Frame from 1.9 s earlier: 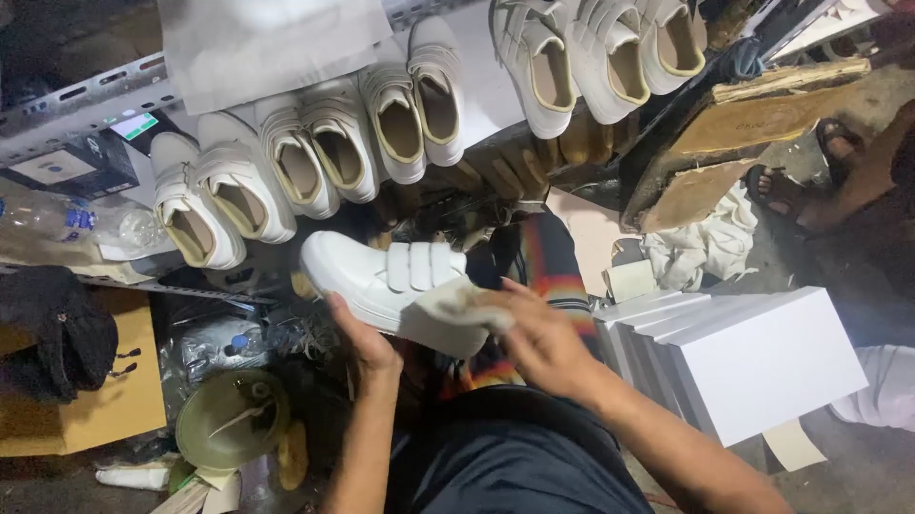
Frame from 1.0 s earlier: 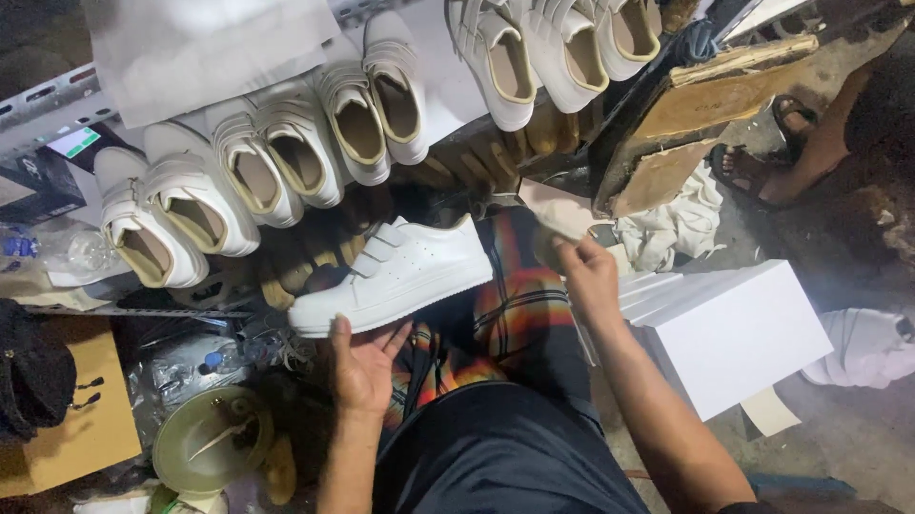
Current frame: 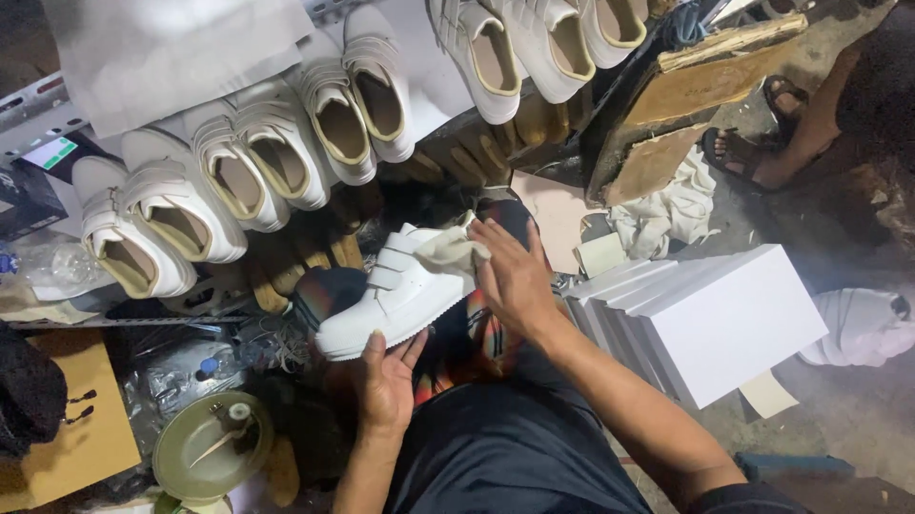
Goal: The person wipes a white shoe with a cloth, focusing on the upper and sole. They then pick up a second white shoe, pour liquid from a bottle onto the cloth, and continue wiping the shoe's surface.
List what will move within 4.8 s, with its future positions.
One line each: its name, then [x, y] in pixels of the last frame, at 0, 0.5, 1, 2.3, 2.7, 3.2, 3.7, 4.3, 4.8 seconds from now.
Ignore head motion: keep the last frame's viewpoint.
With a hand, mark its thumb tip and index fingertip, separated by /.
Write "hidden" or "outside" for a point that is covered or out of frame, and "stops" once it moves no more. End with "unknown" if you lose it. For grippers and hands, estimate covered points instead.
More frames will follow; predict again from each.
small beige wiping cloth: [453, 253] [515, 237] [460, 257] [509, 215] [526, 218] [480, 230] [470, 238] [439, 284] [471, 240]
left hand: [376, 336]/[376, 304] [360, 333]/[369, 302] [351, 337]/[372, 305] [358, 337]/[377, 310] [368, 333]/[373, 303] [382, 333]/[375, 303] [368, 338]/[379, 309] [383, 339]/[381, 306] [381, 347]/[378, 306]
right hand: [480, 257]/[470, 233] [531, 248]/[517, 223] [482, 249]/[477, 238] [529, 206]/[524, 218] [547, 198]/[550, 219] [486, 245]/[485, 229] [481, 265]/[470, 246] [437, 322]/[424, 296] [483, 265]/[473, 236]

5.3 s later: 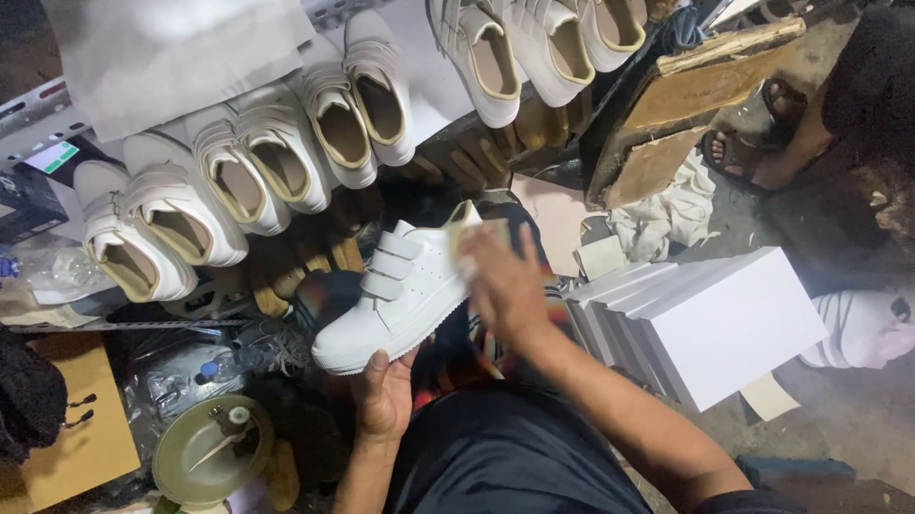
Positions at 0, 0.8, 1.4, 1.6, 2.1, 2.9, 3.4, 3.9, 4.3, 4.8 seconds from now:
white velcro sneaker: [402, 296] [407, 293] [408, 296] [412, 288] [402, 282] [409, 280] [411, 283] [413, 284] stops
small beige wiping cloth: [478, 240] [458, 266] [485, 206] [509, 201] [480, 231] [538, 204] [471, 259] [436, 284] [438, 292] [424, 302]
left hand: [384, 350]/[370, 301] [388, 351]/[372, 303] [393, 355]/[368, 303] [379, 349]/[375, 305] [362, 337]/[375, 302] [374, 332]/[384, 302] [386, 332]/[390, 300] [401, 337]/[369, 305] [412, 340]/[373, 310] [428, 344]/[391, 310]
right hand: [478, 276]/[463, 256] [460, 298]/[445, 274] [497, 219]/[482, 204] [518, 211]/[507, 213] [489, 264]/[477, 240] [539, 229]/[525, 208] [506, 265]/[515, 231] [435, 319]/[424, 298] [443, 304]/[428, 288] [439, 332]/[420, 315]

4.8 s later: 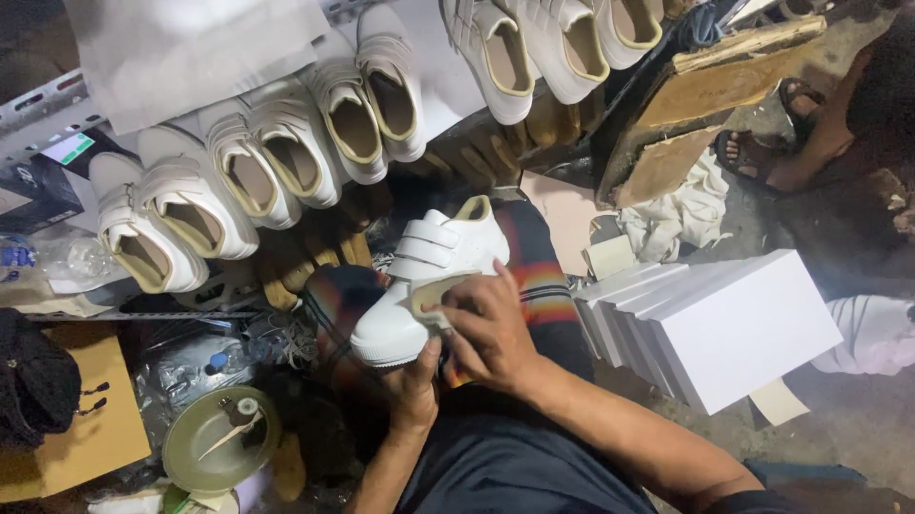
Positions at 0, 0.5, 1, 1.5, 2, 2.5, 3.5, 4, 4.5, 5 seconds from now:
white velcro sneaker: [427, 283] [422, 285] [421, 282] [424, 282] [424, 283] [423, 286] [422, 284] [420, 287] [434, 286] [446, 302]
small beige wiping cloth: [433, 298] [463, 279] [461, 275] [436, 301] [445, 305] [438, 298] [471, 252] [460, 248] [504, 193] [486, 195]
left hand: [436, 341]/[399, 306] [424, 341]/[378, 305] [423, 341]/[374, 303] [427, 343]/[396, 299] [430, 342]/[394, 305] [436, 345]/[403, 309] [410, 340]/[384, 297] [401, 342]/[382, 302] [422, 354]/[384, 302] [373, 377]/[403, 339]
right hand: [448, 329]/[430, 312] [465, 304]/[459, 292] [466, 299]/[457, 287] [452, 337]/[435, 312] [449, 323]/[440, 303] [445, 326]/[426, 303] [482, 281]/[465, 267] [461, 280]/[453, 263] [520, 194]/[509, 188] [504, 188]/[489, 195]

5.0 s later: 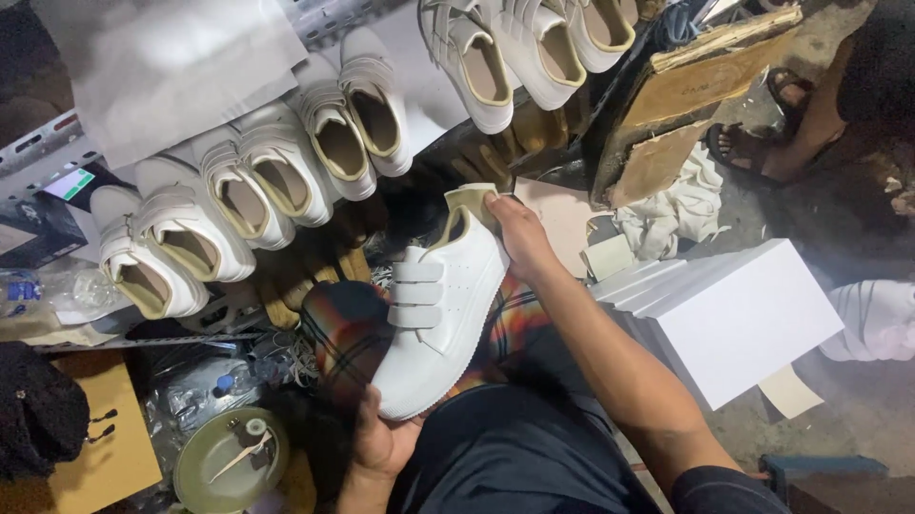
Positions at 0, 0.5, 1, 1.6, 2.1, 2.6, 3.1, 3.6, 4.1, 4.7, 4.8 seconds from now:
white velcro sneaker: [439, 310] [429, 307] [426, 306] [432, 299] [430, 299] [437, 301] [428, 293] [426, 293] [445, 298] [432, 296] [435, 301]
small beige wiping cloth: [472, 203] [481, 225] [464, 258] [430, 344] [481, 218] [477, 287] [469, 260] [425, 346] [485, 187] [442, 181] [440, 183]
left hand: [371, 388]/[400, 349] [366, 387]/[400, 349] [374, 374]/[410, 338] [381, 376]/[412, 338] [379, 379]/[404, 332] [397, 376]/[404, 329] [381, 359]/[407, 327] [390, 353]/[411, 329] [413, 396]/[400, 337] [393, 356]/[430, 326] [396, 352]/[436, 323]
right hand: [488, 195]/[476, 203] [491, 250]/[478, 232] [480, 285]/[460, 271] [466, 356]/[434, 343] [490, 239]/[478, 220] [505, 285]/[490, 293] [482, 282]/[464, 265] [454, 365]/[427, 356] [504, 184]/[490, 186] [460, 176]/[449, 180] [457, 178]/[447, 178]

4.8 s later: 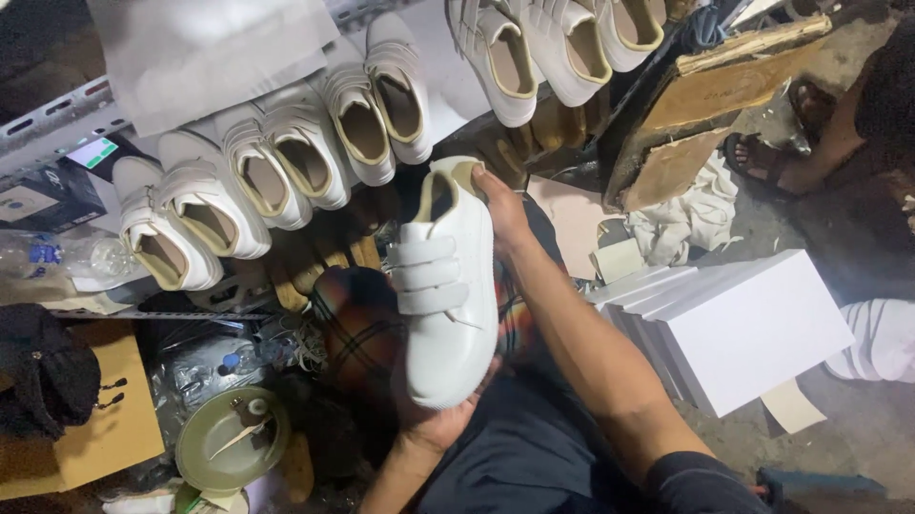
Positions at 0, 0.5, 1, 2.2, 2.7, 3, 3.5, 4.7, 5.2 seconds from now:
white velcro sneaker: [449, 290] [411, 280] [412, 276] [424, 290] [420, 284] [422, 284] [421, 292] [426, 288] [412, 283]
small beige wiping cloth: [460, 173] [477, 218] [442, 289] [403, 358] [439, 319] [443, 314] [401, 325] [399, 350] [463, 303]
left hand: [409, 337]/[450, 311] [376, 314]/[426, 297] [379, 295]/[416, 274] [387, 307]/[432, 296] [382, 307]/[425, 298] [386, 310]/[427, 301] [377, 313]/[417, 300] stops
right hand: [478, 169]/[467, 168] [494, 212]/[490, 242] [461, 310]/[441, 294] [436, 371]/[410, 363] [472, 328]/[445, 321] [464, 334]/[444, 324] [421, 349]/[405, 333] [417, 385]/[394, 372] [484, 326]/[461, 303]

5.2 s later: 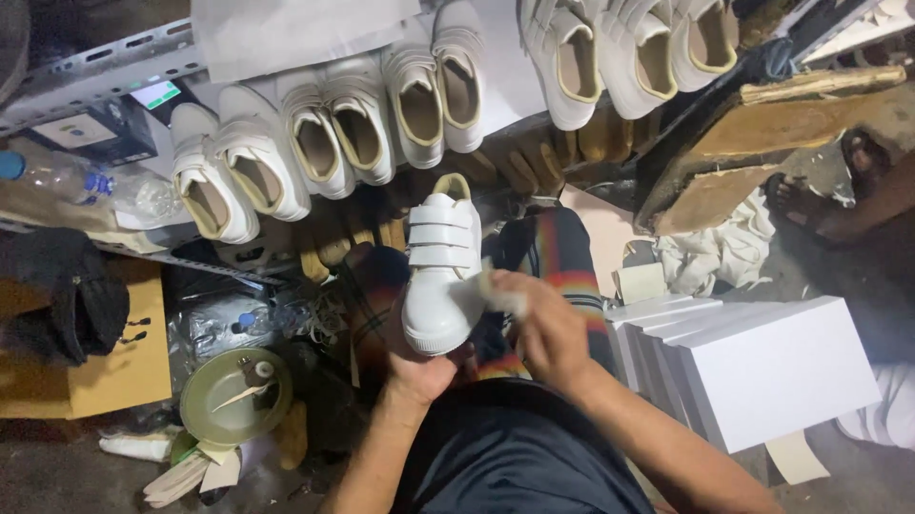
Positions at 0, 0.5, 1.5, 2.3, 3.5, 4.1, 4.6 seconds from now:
white velcro sneaker: [443, 267] [445, 268] [470, 277] [477, 306] [481, 308] [473, 303] [469, 306]
small beige wiping cloth: [499, 291] [492, 284] [536, 217] [468, 309] [481, 268] [486, 290] [487, 279]
left hand: [402, 291]/[451, 286] [399, 294]/[456, 290] [442, 288]/[436, 281] [444, 330]/[465, 305] [447, 331]/[453, 293] [436, 322]/[449, 292] [425, 324]/[451, 305]
right hand: [517, 317]/[497, 291] [512, 301]/[497, 283] [560, 219]/[543, 218] [492, 334]/[469, 318] [475, 305]/[470, 289] [502, 299]/[491, 287] [510, 285]/[491, 290]

